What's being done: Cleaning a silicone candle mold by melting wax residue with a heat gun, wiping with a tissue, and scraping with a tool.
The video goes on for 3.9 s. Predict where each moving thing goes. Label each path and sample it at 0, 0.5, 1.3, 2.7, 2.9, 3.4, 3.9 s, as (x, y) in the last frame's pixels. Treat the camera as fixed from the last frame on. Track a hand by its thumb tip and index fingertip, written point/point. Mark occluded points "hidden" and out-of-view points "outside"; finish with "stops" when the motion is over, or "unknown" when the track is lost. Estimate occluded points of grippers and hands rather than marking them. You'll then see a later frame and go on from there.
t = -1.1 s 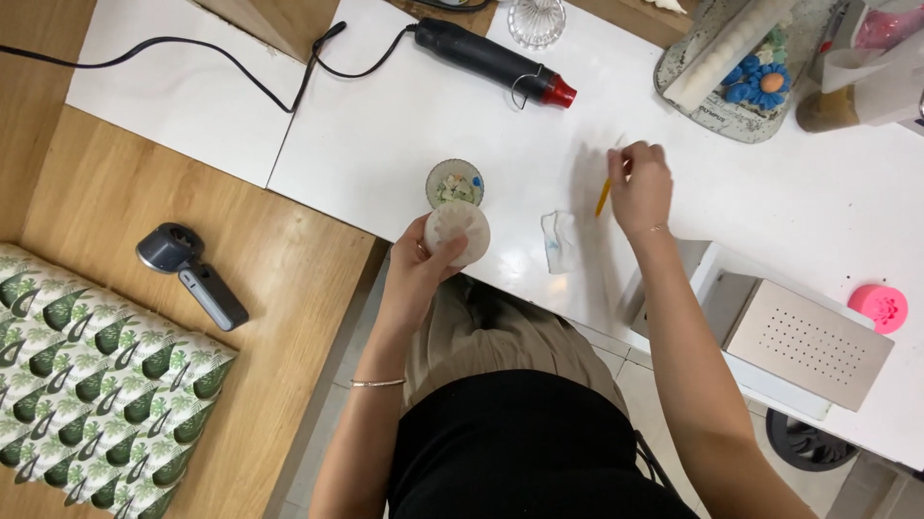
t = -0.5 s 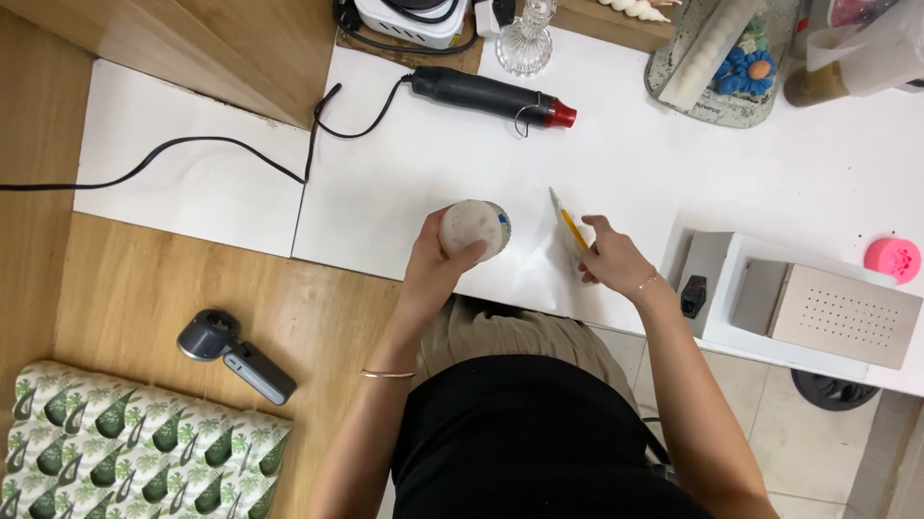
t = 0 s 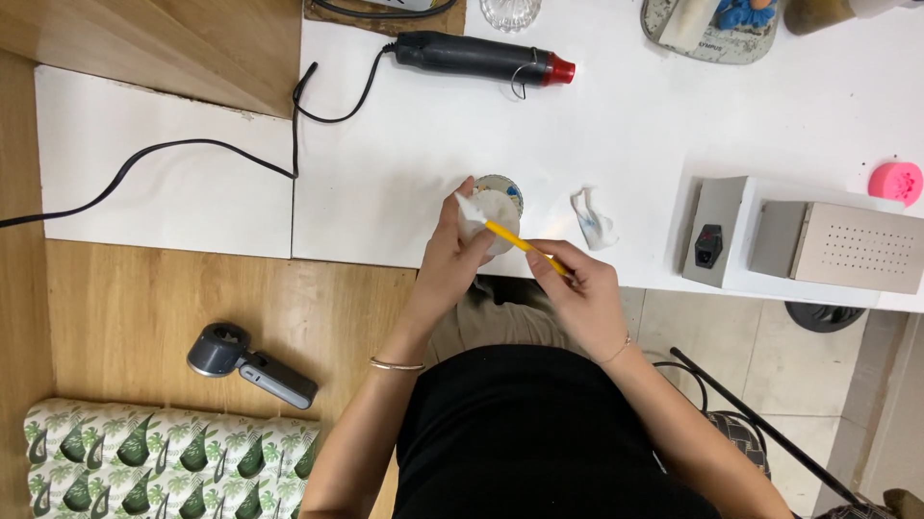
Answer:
round white silicone mold: (489, 223) (483, 224) (477, 216) (475, 210) (474, 210) (460, 209) (452, 209)
yellow-handled scraping tool: (508, 236) (515, 221) (511, 220) (512, 215) (508, 213) (528, 210) (546, 211)
left hand: (489, 229)/(464, 182) (478, 230)/(468, 188) (475, 230)/(468, 187) (472, 230)/(468, 187) (472, 229)/(466, 185) (462, 220)/(446, 169) (470, 241)/(440, 169)
right hand: (537, 263)/(526, 243) (538, 244)/(541, 230) (532, 242)/(537, 232) (532, 239)/(538, 227) (525, 238)/(532, 225) (546, 232)/(553, 218) (557, 240)/(561, 224)

